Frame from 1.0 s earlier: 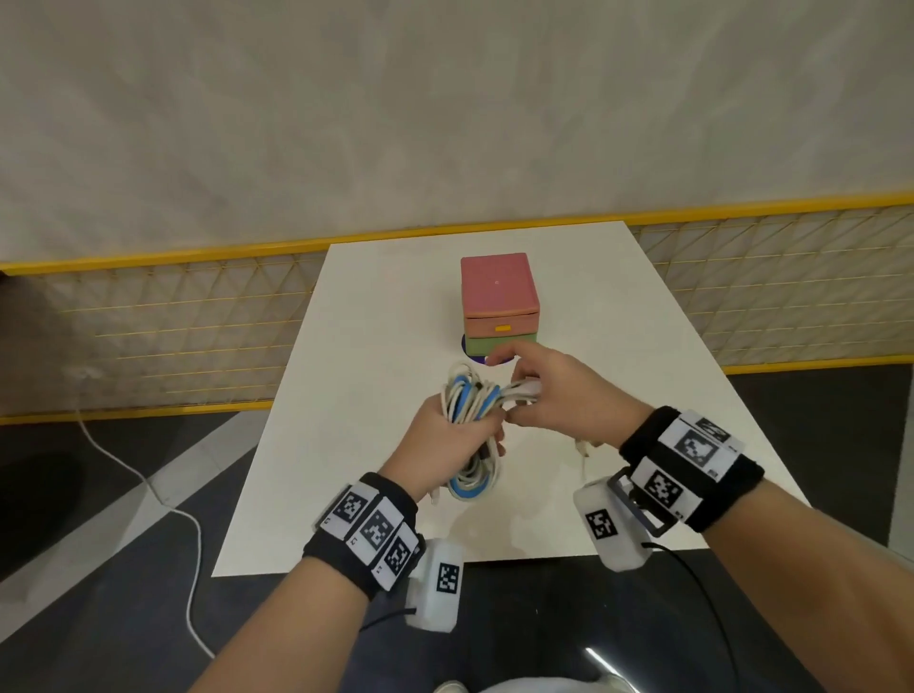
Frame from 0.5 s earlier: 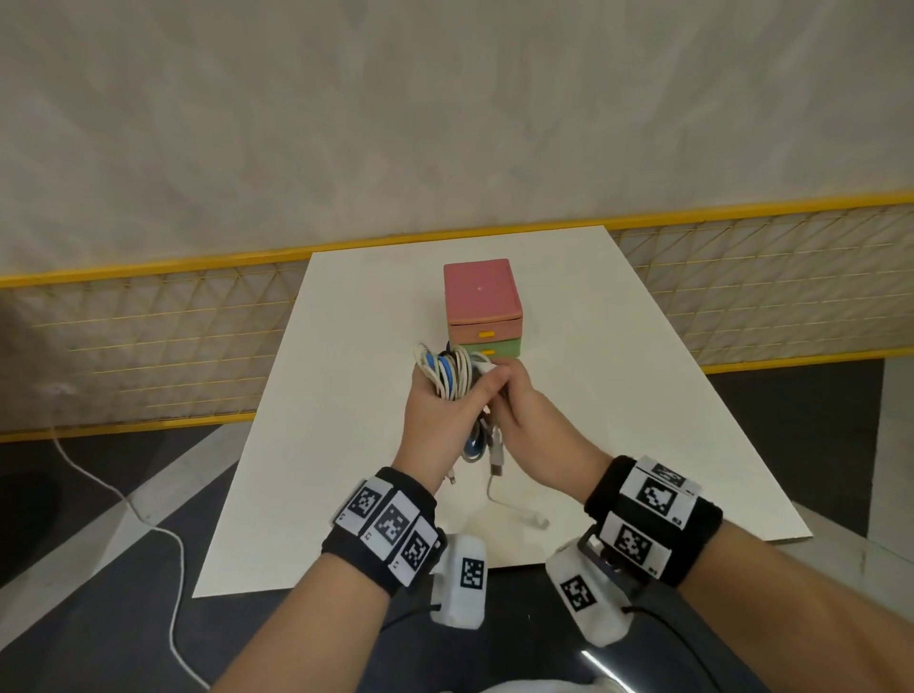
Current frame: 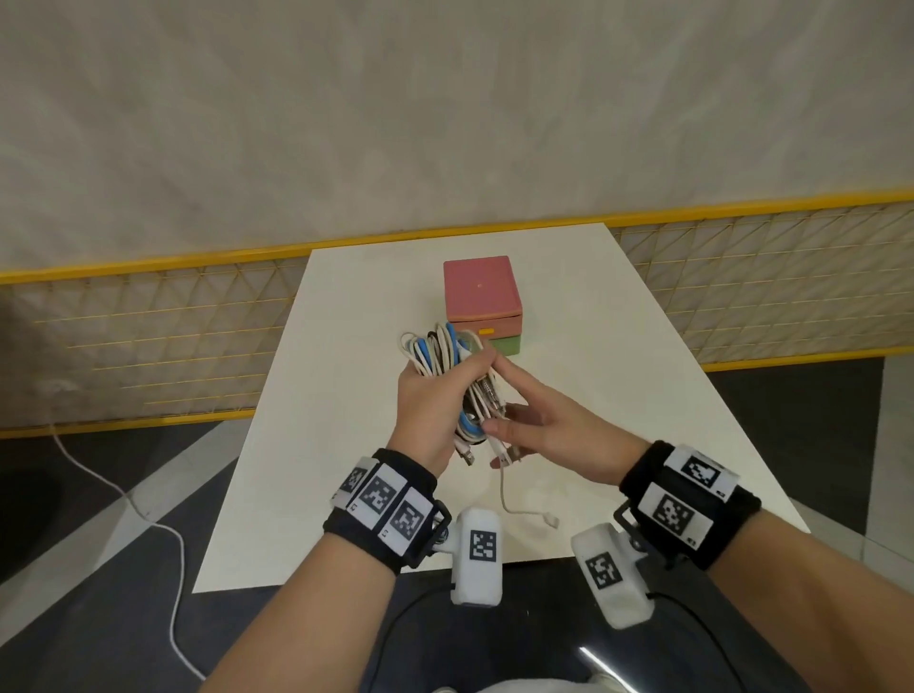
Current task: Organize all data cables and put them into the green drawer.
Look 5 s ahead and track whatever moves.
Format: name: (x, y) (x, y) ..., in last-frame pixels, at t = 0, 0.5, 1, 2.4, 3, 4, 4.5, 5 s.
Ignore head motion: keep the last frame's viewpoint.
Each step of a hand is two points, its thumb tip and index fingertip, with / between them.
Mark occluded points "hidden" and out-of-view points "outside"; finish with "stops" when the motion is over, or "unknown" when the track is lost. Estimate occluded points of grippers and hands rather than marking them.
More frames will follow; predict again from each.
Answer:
bundle of white and blue data cables: (454, 379) (427, 364) (442, 367) (454, 411) (465, 395) (476, 353) (464, 334) (463, 339)
left hand: (488, 356)/(475, 350) (466, 347)/(447, 344) (478, 351)/(454, 332) (488, 402)/(473, 383) (496, 395)/(483, 374) (486, 377)/(469, 318) (465, 355)/(467, 300) (467, 363)/(468, 301)
right hand: (483, 422)/(482, 333) (482, 426)/(483, 374) (496, 362)/(463, 346) (487, 400)/(499, 378) (533, 368)/(527, 376) (555, 377)/(548, 363) (489, 349)/(516, 344) (493, 383)/(513, 372)

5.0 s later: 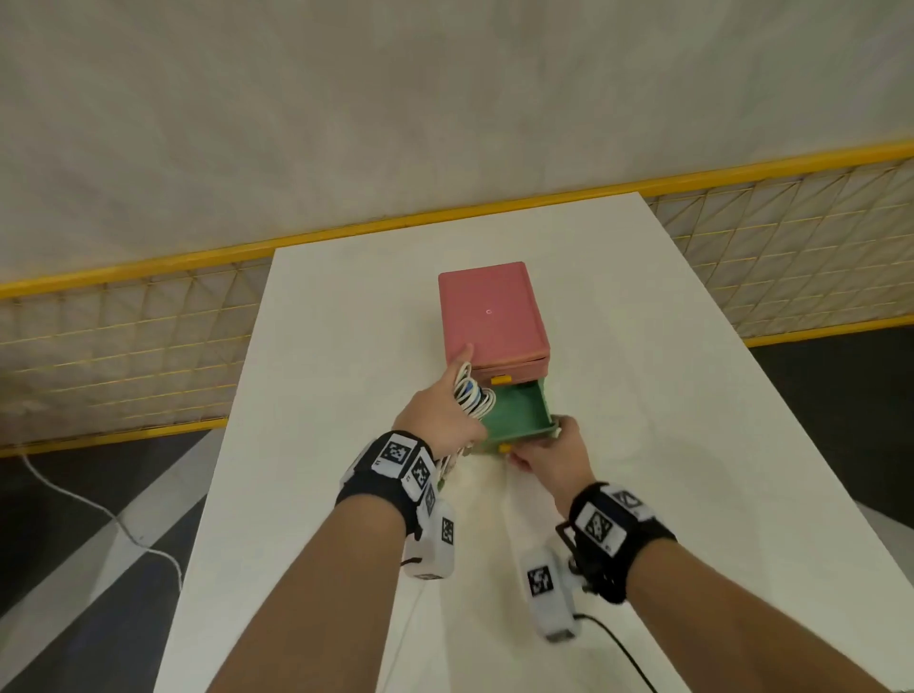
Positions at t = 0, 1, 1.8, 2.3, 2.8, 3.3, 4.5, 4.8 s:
bundle of white and blue data cables: (470, 402) (517, 402) (509, 395) (514, 396) (511, 407) (504, 408) (492, 394) (511, 390)
green drawer with yellow handle: (514, 416) (510, 425) (510, 425) (510, 425) (510, 425) (510, 425) (504, 403) (510, 398)
left hand: (478, 438)/(474, 343) (529, 442)/(510, 424) (517, 424)/(489, 408) (514, 435)/(503, 427) (527, 456)/(534, 428) (507, 457)/(515, 445) (467, 391)/(479, 373) (480, 365)/(506, 333)
right hand: (513, 451)/(538, 429) (542, 447)/(522, 386) (543, 445)/(519, 387) (542, 442)/(520, 392) (552, 443)/(539, 421) (531, 457)/(515, 407) (530, 427)/(508, 411) (527, 406)/(531, 371)

